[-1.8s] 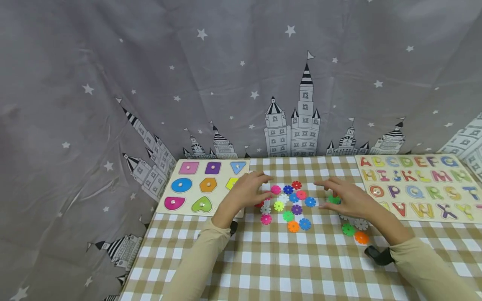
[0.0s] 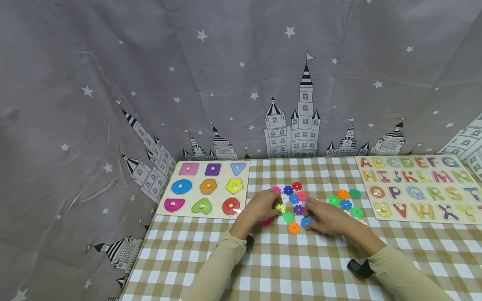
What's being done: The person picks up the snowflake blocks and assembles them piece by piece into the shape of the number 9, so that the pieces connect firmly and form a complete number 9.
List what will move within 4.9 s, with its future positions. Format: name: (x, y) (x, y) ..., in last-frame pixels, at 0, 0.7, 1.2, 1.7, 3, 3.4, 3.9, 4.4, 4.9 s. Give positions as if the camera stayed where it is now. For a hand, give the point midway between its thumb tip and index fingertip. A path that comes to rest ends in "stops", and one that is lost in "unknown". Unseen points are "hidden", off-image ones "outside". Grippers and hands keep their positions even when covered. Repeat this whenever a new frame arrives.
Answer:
yellow snowflake block: (280, 208) (283, 199) (286, 197) (287, 199) (288, 198) (283, 195) (277, 192) (275, 192) (272, 190)
blue snowflake block: (307, 222) (300, 201) (296, 197) (296, 196) (297, 196) (292, 194) (287, 194) stops
purple snowflake block: (298, 209) (298, 209) (298, 209) (298, 209) (298, 209) (298, 209) (298, 209) (299, 210) (296, 198)
left hand: (273, 209) (277, 197) (279, 197) (281, 197) (281, 198) (283, 195) (275, 192) stops
right hand: (295, 222) (290, 200) (288, 196) (288, 197) (287, 198) (284, 196) (290, 206) (290, 211) (287, 198)

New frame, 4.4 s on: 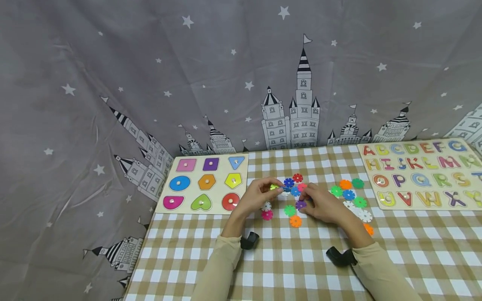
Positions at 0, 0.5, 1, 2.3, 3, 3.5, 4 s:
blue snowflake block: (285, 188) (283, 187) (284, 188) (283, 191) (284, 192) (276, 190) (274, 190)
purple snowflake block: (300, 204) (296, 192) (295, 190) (293, 191) (293, 191) (284, 187) (282, 186)
right hand: (291, 205) (287, 193) (286, 189) (283, 190) (286, 188) (298, 188) (298, 193)

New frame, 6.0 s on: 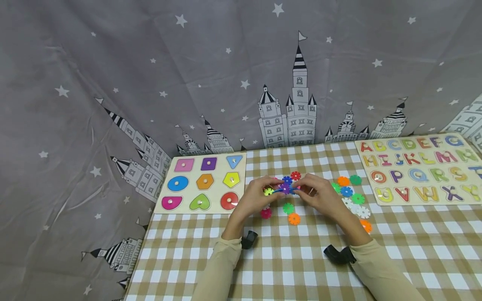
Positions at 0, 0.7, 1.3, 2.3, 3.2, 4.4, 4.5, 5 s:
yellow snowflake block: (269, 192) (268, 192) (268, 191) (262, 190) (259, 191) (260, 191) (260, 192) hidden
blue snowflake block: (277, 191) (276, 190) (277, 190) (269, 188) (265, 188) (267, 190) (267, 189) hidden
purple snowflake block: (285, 189) (284, 187) (284, 188) (275, 183) (272, 186) stops
blue snowflake block: (294, 188) (292, 189) (293, 189) (283, 184) (281, 185) (283, 188) stops
orange snowflake block: (294, 219) (294, 219) (294, 219) (294, 219) (294, 218) (296, 190) stops
right hand: (285, 190) (284, 190) (285, 191) (287, 195) (286, 218) (286, 189) stops

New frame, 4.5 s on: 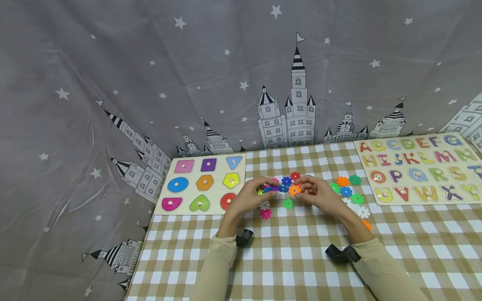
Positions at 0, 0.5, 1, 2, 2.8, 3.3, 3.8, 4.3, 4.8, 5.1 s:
yellow snowflake block: (260, 192) hidden hidden hidden (269, 207) (258, 206) stops
blue snowflake block: (282, 188) (283, 189) (283, 190) (283, 190) (285, 188) (272, 185) stops
orange snowflake block: (294, 191) (293, 191) (292, 192) (293, 190) (295, 188) (281, 185) stops
green snowflake block: (288, 203) (288, 203) (288, 203) (288, 203) (288, 203) (288, 203) (287, 204) (292, 198) (291, 189) (291, 188)
right hand: (285, 190) (284, 189) (282, 191) (283, 189) (285, 186) (281, 196) (278, 206) (283, 196) (284, 191) (283, 191)

